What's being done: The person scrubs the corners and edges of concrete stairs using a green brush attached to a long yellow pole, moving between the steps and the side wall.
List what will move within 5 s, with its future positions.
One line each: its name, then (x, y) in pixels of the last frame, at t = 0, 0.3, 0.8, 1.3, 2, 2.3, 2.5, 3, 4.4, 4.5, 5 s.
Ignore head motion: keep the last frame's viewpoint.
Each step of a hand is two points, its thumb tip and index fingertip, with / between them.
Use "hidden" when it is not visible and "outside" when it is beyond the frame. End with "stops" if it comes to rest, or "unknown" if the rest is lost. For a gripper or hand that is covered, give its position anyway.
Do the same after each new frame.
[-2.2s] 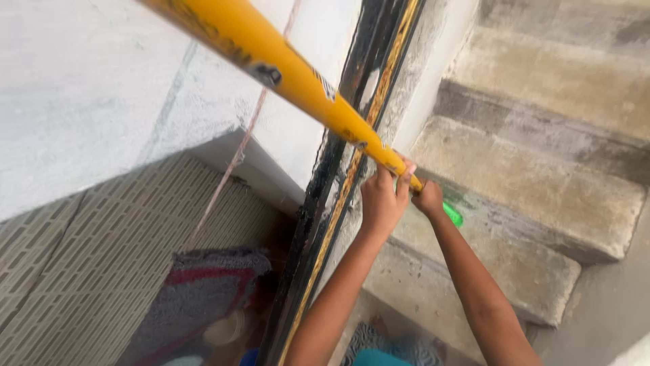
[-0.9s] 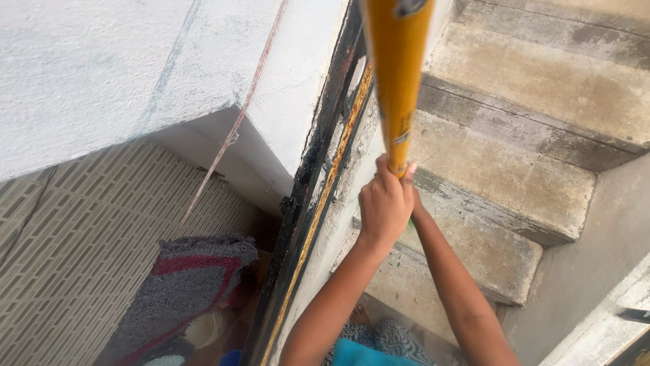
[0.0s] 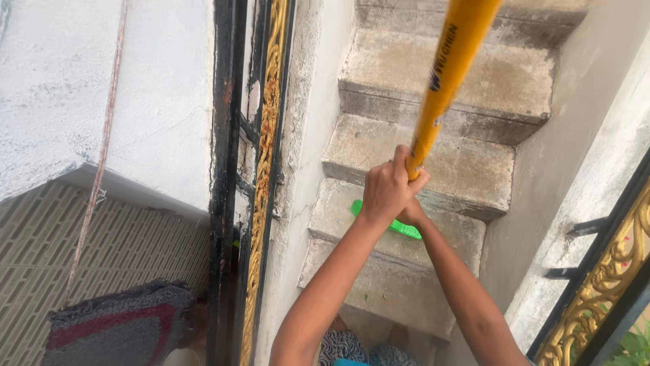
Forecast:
green brush with long yellow pole: (417, 158) (426, 143) (398, 153) (399, 159) (470, 137) (459, 169) (463, 163) (544, 152) (646, 223) outside (617, 188)
left hand: (426, 164)/(408, 147) (442, 144)/(426, 129) (412, 160)/(390, 145) (420, 153)/(397, 147) (502, 138)/(482, 125) (485, 167)/(470, 156) (492, 158)/(474, 145) (558, 157)/(562, 138) outside outside outside
right hand: (383, 201)/(382, 186) (392, 177)/(395, 163) (378, 183)/(381, 173) (393, 193)/(393, 188) (419, 193)/(424, 179) (426, 234)/(431, 233) (426, 238)/(432, 237) (455, 175)/(454, 160) (517, 200)/(519, 212) (518, 209)/(523, 220) (506, 234)/(504, 238)

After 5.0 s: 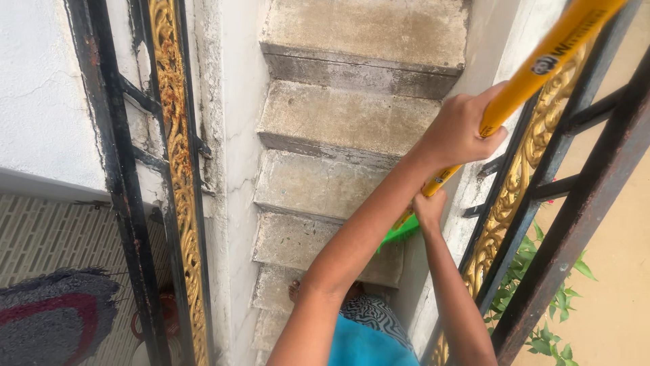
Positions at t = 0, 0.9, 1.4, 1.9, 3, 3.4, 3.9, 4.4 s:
green brush with long yellow pole: (490, 126) (326, 190) (235, 199) (276, 194) (230, 207) (225, 210) (194, 228) (189, 273)
left hand: (501, 128)/(516, 87) (339, 191)/(324, 198) (226, 214)/(220, 203) (262, 207)/(257, 198) (201, 247)/(189, 231) (188, 257)/(179, 241) (150, 277)/(146, 268) (140, 333)/(138, 323)
right hand: (417, 184)/(417, 188) (339, 234)/(351, 243) (263, 219)/(272, 218) (282, 210)/(285, 209) (256, 224)/(262, 222) (240, 226)/(247, 222) (237, 242)/(245, 241) (235, 280)/(238, 275)

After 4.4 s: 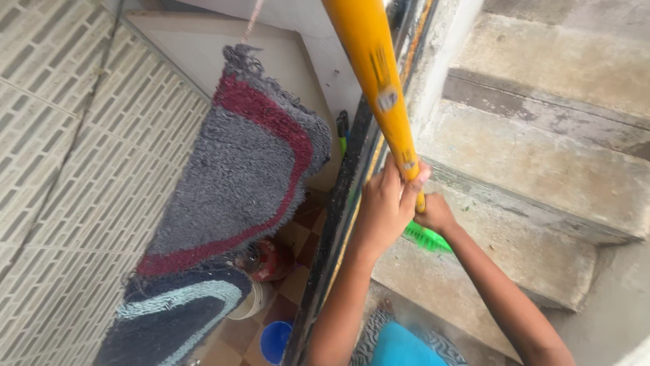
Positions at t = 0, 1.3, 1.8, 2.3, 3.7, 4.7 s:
green brush with long yellow pole: (408, 167) (397, 212) (407, 229) (424, 194) (554, 180) outside
left hand: (427, 175)/(419, 165) (455, 249)/(445, 238) (449, 269)/(438, 259) (466, 228)/(452, 213) (582, 202)/(582, 180) outside
right hand: (412, 214)/(415, 210) (418, 229)/(422, 223) (410, 246)/(411, 240) (420, 226)/(421, 221) (483, 190)/(484, 177) (588, 204)/(602, 202)

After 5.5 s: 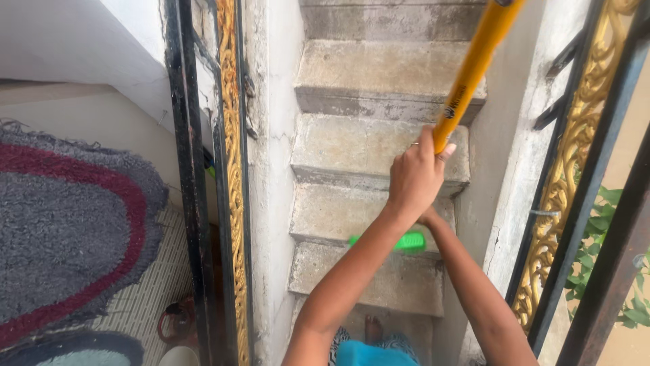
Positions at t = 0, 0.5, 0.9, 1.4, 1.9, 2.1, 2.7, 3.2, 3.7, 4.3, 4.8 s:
green brush with long yellow pole: (440, 140) (382, 113) (498, 126) (618, 161) (612, 134) (601, 116) (573, 143) (553, 138) (581, 183) (434, 182) (409, 193)
left hand: (454, 145)/(434, 131) (408, 104)/(384, 99) (505, 133)/(495, 121) (616, 172)/(623, 167) (603, 147)/(614, 138) (605, 128)/(606, 122) (580, 151)/(582, 149) (559, 145)/(570, 137) (585, 200)/(584, 191) (444, 206)/(439, 204) (427, 215)/(420, 212)
right hand: (396, 196)/(394, 184) (352, 143)/(348, 136) (444, 151)/(435, 144) (485, 190)/(506, 185) (488, 200)/(495, 199) (484, 165)/(496, 172) (452, 197)/(462, 194) (463, 177)/(473, 179) (482, 244)/(490, 245) (433, 209)/(440, 203) (423, 243)/(436, 245)

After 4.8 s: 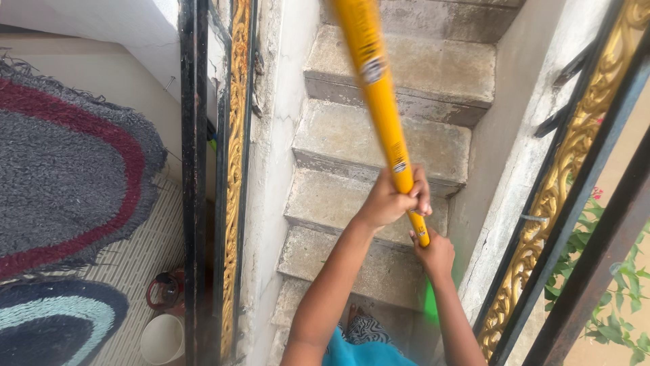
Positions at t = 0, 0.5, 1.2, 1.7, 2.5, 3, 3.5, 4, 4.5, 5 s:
green brush with long yellow pole: (403, 181) (256, 275) (167, 326) (173, 364) (242, 212) (272, 228) (241, 268) (227, 300) (201, 321) (228, 299)
left hand: (416, 200)/(409, 195) (287, 256)/(276, 263) (171, 308)/(158, 323) (183, 335)/(169, 344) (231, 230)/(222, 218) (258, 254)/(251, 244) (242, 297)/(237, 291) (246, 318)/(242, 313) (202, 362)/(193, 355) (247, 329)/(241, 321)
right hand: (412, 234)/(425, 238) (325, 223)/(330, 222) (258, 254)/(249, 254) (255, 284)/(251, 281) (273, 246)/(278, 238) (279, 251)/(280, 241) (272, 273)/(276, 265) (273, 274)/(274, 266) (247, 325)/(251, 316) (282, 297)/(286, 289)

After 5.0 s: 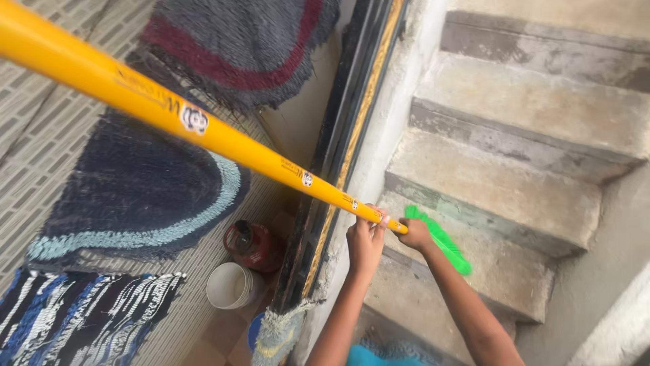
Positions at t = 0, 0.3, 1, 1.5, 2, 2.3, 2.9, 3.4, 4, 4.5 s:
green brush with long yellow pole: (345, 202) (391, 169) (450, 174) (459, 174) (464, 187) (421, 231) (568, 184) (613, 198) outside (611, 180)
left hand: (385, 214)/(376, 206) (415, 179)/(397, 165) (474, 175)/(454, 157) (482, 175)/(458, 158) (475, 182)/(471, 180) (446, 224)/(444, 237) (582, 178)/(576, 174) (631, 192)/(621, 193) outside outside/(640, 164)
right hand: (390, 230)/(395, 224) (407, 204)/(410, 195) (444, 197)/(451, 193) (435, 200)/(442, 191) (423, 233)/(427, 212) (425, 263)/(425, 252) (505, 203)/(511, 191) (556, 199)/(554, 195) (557, 226)/(557, 213) (524, 228)/(522, 218)

